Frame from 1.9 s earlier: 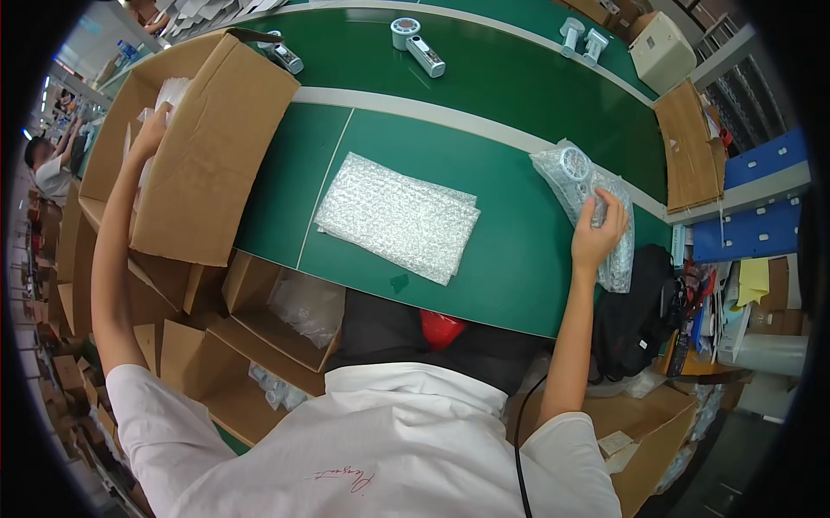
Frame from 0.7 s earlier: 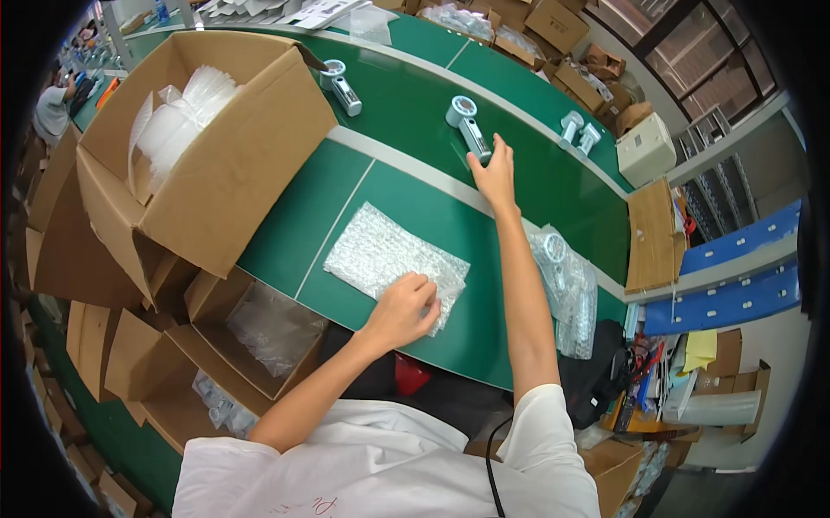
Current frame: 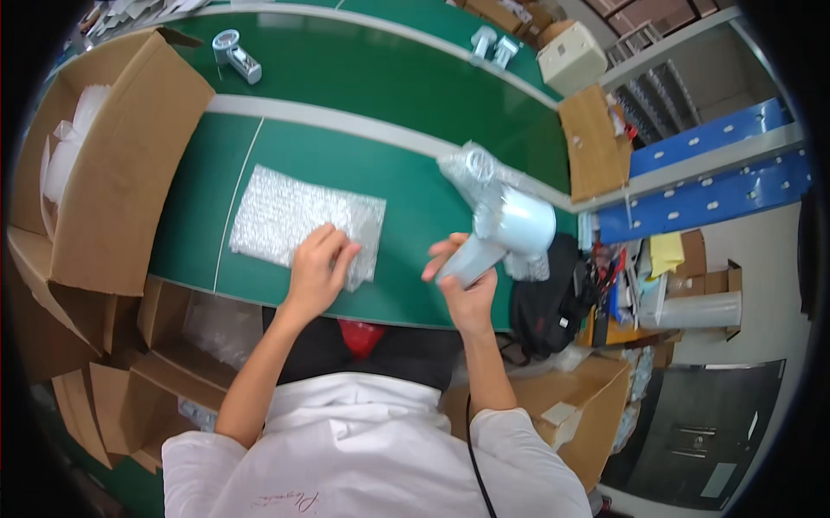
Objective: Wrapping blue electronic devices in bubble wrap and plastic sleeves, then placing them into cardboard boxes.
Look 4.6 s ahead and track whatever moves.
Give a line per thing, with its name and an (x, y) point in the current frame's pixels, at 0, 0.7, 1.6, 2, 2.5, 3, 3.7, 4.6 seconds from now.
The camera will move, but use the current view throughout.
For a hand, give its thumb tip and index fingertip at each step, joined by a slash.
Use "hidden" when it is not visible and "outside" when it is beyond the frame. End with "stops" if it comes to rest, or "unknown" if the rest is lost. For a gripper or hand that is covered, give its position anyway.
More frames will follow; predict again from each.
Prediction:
light blue handheld fan: (495, 238) (420, 274) (389, 263) (379, 257) (392, 250) (451, 252) (495, 322) (473, 227)
bubble wrap sleeve: (309, 223) (312, 223) (308, 222) (308, 222) (333, 199) (431, 191) (485, 324) (469, 227)
left hand: (354, 249)/(344, 258) (354, 245)/(345, 254) (337, 240)/(335, 253) (331, 233)/(329, 251) (381, 243)/(374, 245) (447, 295)/(445, 297) (500, 305)/(487, 317) (363, 248)/(351, 247)
right hand: (456, 255)/(469, 223) (446, 261)/(448, 243) (401, 282)/(413, 254) (402, 280)/(414, 252) (404, 270)/(417, 251) (475, 274)/(454, 269) (497, 332)/(511, 301) (500, 270)/(505, 267)

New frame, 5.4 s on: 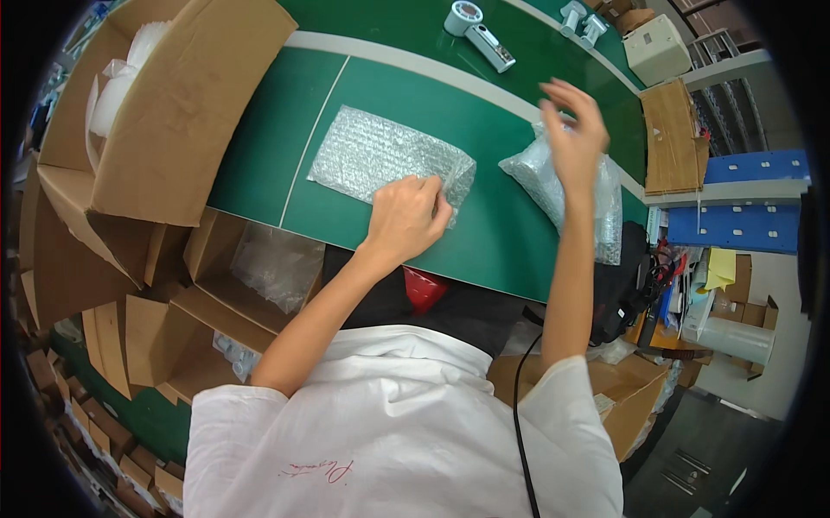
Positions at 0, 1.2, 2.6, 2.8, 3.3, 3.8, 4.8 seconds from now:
light blue handheld fan: (539, 181) (539, 181) (539, 181) (539, 181) (539, 181) (550, 180) (548, 213)
light blue handheld fan: (479, 36) (479, 292) (470, 256) (447, 274) (480, 279) (558, 279) (606, 264)
bubble wrap sleeve: (537, 181) (537, 181) (537, 181) (537, 181) (537, 181) (552, 181) (551, 215)
bubble wrap sleeve: (389, 162) (401, 169) (418, 190) (417, 209) (486, 281) (508, 254) (566, 240)
bubble-wrapped blue fan: (555, 145) (555, 145) (555, 145) (555, 145) (555, 145) (555, 145) (534, 178)
left hand: (437, 200)/(428, 202) (441, 208)/(431, 210) (483, 271)/(475, 278) (494, 296)/(483, 308) (460, 229)/(449, 254) (563, 209)/(526, 217) (596, 216)/(599, 204)
right hand: (547, 109)/(545, 91) (494, 286)/(504, 258) (534, 251)/(530, 228) (531, 255)/(506, 237) (573, 251)/(596, 225) (585, 218)/(588, 209) (604, 250)/(608, 245)

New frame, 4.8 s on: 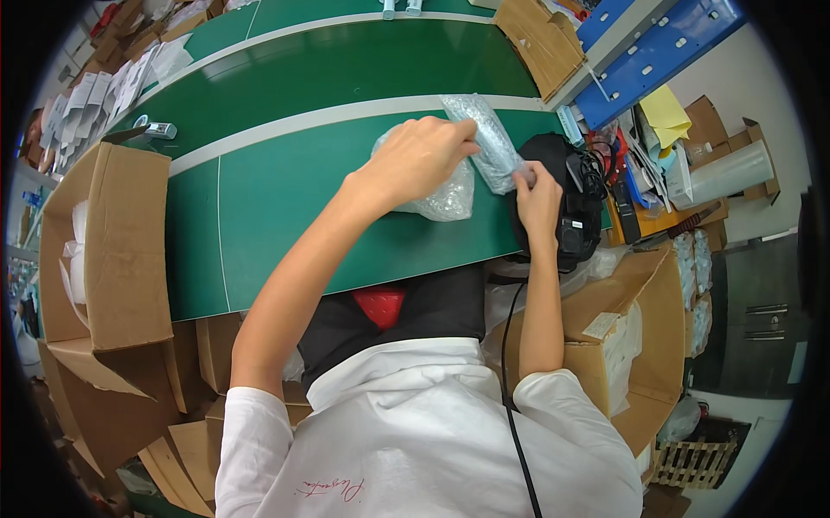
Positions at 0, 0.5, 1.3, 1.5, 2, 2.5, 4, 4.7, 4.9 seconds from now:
light blue handheld fan: (421, 181) (405, 189) (282, 460) (310, 455) (295, 445) hidden hidden hidden hidden
light blue handheld fan: (438, 194) (439, 207) (288, 465) (319, 462) (304, 452) hidden hidden hidden hidden
bubble wrap sleeve: (421, 181) (400, 192) (282, 460) (310, 455) (295, 445) hidden hidden hidden hidden
bubble wrap sleeve: (438, 194) (439, 207) (288, 465) (319, 462) (304, 452) hidden hidden hidden hidden
bubble-wrapped blue fan: (409, 158) (386, 176) (266, 457) (299, 448) (286, 438) hidden hidden hidden hidden
bubble-wrapped blue fan: (488, 142) (471, 158) (281, 456) (309, 452) (300, 445) hidden hidden hidden hidden
open cardboard box of bubble sleeves: (253, 356) (253, 356) (253, 356) (253, 356) (253, 356) (253, 356) (253, 356) (263, 338) (250, 347)
left hand: (465, 154)/(462, 141) (457, 171)/(442, 156) (267, 456)/(267, 459) (297, 457)/(298, 460) (276, 445)/(277, 449) (241, 434)/(239, 431) (42, 287)/(45, 293) (315, 380)/(312, 379) (298, 380)/(295, 379)
right hand: (523, 176)/(526, 169) (493, 151)/(488, 145) (447, 145)/(441, 142) (444, 151)/(441, 147) (444, 149)/(442, 146) (447, 146)/(445, 144) (426, 174)/(422, 176) (341, 313)/(332, 307) (275, 358)/(295, 333)

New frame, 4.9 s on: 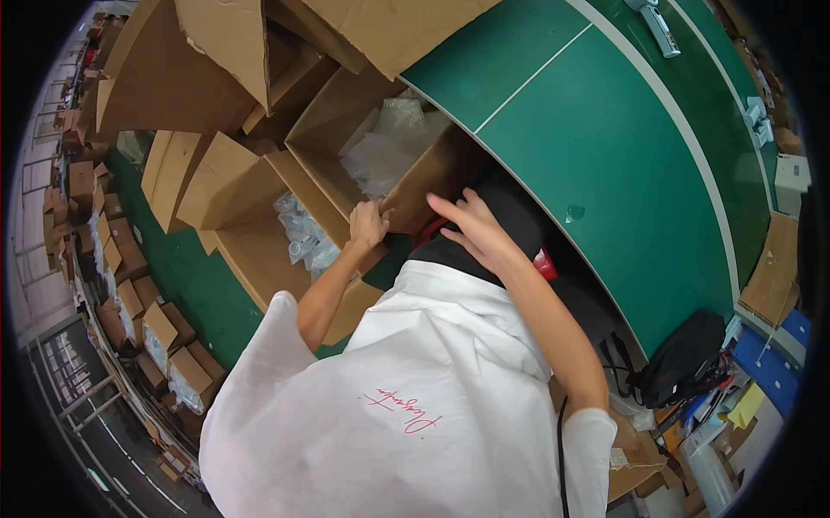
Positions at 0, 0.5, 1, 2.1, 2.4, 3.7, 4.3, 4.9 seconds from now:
open cardboard box of bubble sleeves: (379, 149) (349, 155) (354, 159) (394, 165) stops
bunch of bubble wrap sleeves: (393, 145) (393, 145) (377, 153) (319, 220) (414, 191) (651, 205) (601, 136) (590, 133)
bubble wrap sleeve: hidden hidden hidden hidden hidden (684, 133) (684, 133) (648, 69)
left hand: (386, 217)/(383, 213) (390, 195)/(387, 161) (368, 163)/(369, 130) (278, 239)/(306, 223) (300, 251)/(328, 221) (619, 272)/(654, 219) (527, 133)/(555, 88) (575, 151)/(586, 100)
right hand: (431, 203)/(453, 195) (427, 193)/(434, 186) (421, 209)/(430, 200) (412, 203)/(432, 180) (544, 317)/(575, 194) (678, 248)/(710, 240) (600, 163)/(647, 152) (637, 99)/(640, 86)

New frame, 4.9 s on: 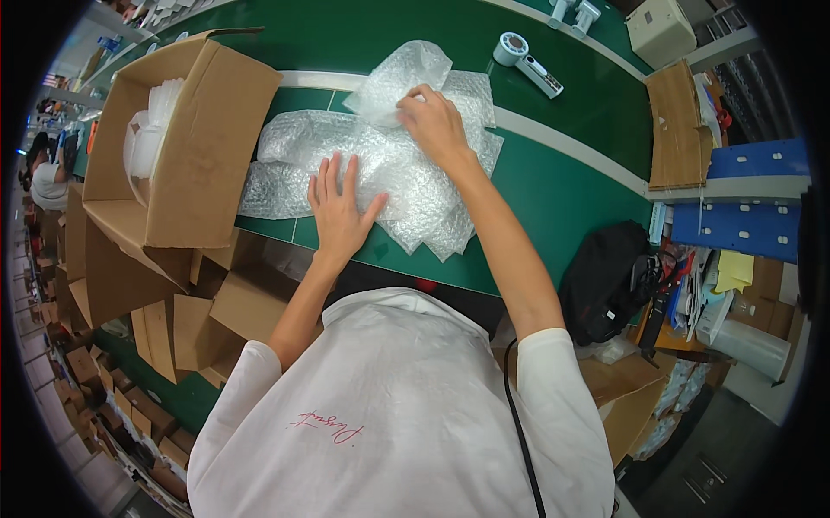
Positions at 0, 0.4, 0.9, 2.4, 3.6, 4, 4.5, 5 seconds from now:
light blue handheld fan: (527, 65) (527, 65) (527, 65) (527, 65) (575, 252) (570, 272) (506, 262) (572, 277)
bubble wrap sleeve: (399, 83) (456, 125) (442, 216) (461, 207) (438, 197) (439, 196) (443, 192) (550, 214)
left hand: (378, 195)/(356, 157) (394, 186)/(355, 128) (404, 169)/(393, 143) (451, 217)/(452, 197) (469, 230)/(464, 225) (474, 230)/(464, 226) (473, 223)/(465, 231) (550, 281)/(553, 276)
right hand: (406, 115)/(402, 101) (506, 177)/(497, 147) (506, 230)/(515, 191) (506, 206)/(505, 180) (576, 269)/(591, 268) (551, 280)/(579, 272) (507, 285)/(520, 263) (583, 298)/(583, 281)

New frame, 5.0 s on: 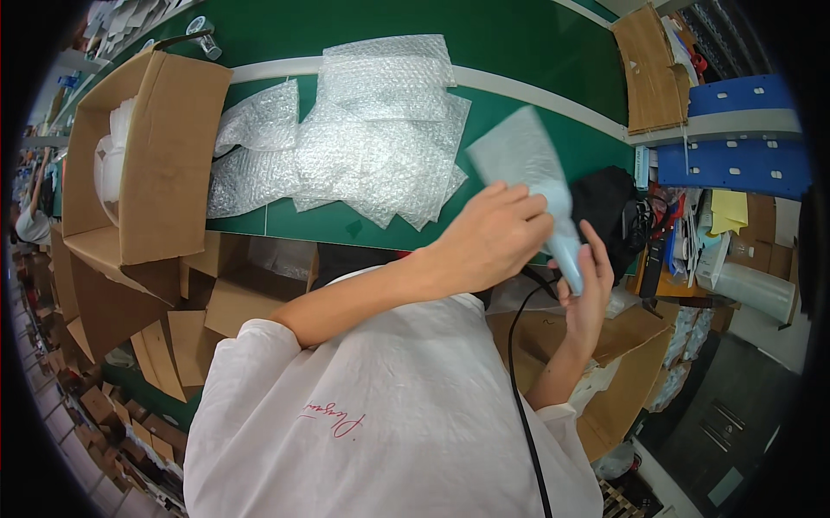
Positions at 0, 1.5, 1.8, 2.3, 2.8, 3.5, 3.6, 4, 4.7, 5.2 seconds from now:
light blue handheld fan: (558, 231) (574, 176) (540, 164) stops
light blue handheld fan: (204, 39) (204, 39) (204, 39) (204, 39) (204, 39) (204, 39) (204, 39) (204, 39) (324, 22) (547, 214)
bunch of bubble wrap sleeves: (357, 142) (357, 142) (357, 142) (357, 142) (357, 142) (372, 133) (374, 132) (369, 146) stops
bubble wrap sleeve: (525, 168) (573, 172) (540, 163) stops
bubble wrap sleeve: (396, 168) (317, 121) (492, 225) (421, 206) (366, 214) (313, 160) (314, 161) (313, 166) (314, 165) (356, 148)
left hand: (534, 237)/(536, 231) (301, 161)/(298, 154) (406, 254)/(400, 247) (347, 252)/(341, 250) (285, 258)/(277, 256) (365, 176)/(357, 185) (361, 173)/(355, 183) (348, 166)/(349, 177) (351, 166)/(350, 180) (384, 152)/(369, 162)
right hand: (572, 252)/(570, 235) (577, 222)/(579, 215) (566, 227)/(588, 192) (493, 198)/(496, 177) (462, 211)/(462, 190) (384, 80)/(402, 36) (382, 78)/(397, 37) (390, 90)/(394, 67) (388, 92)/(391, 49) (503, 250)/(538, 213)

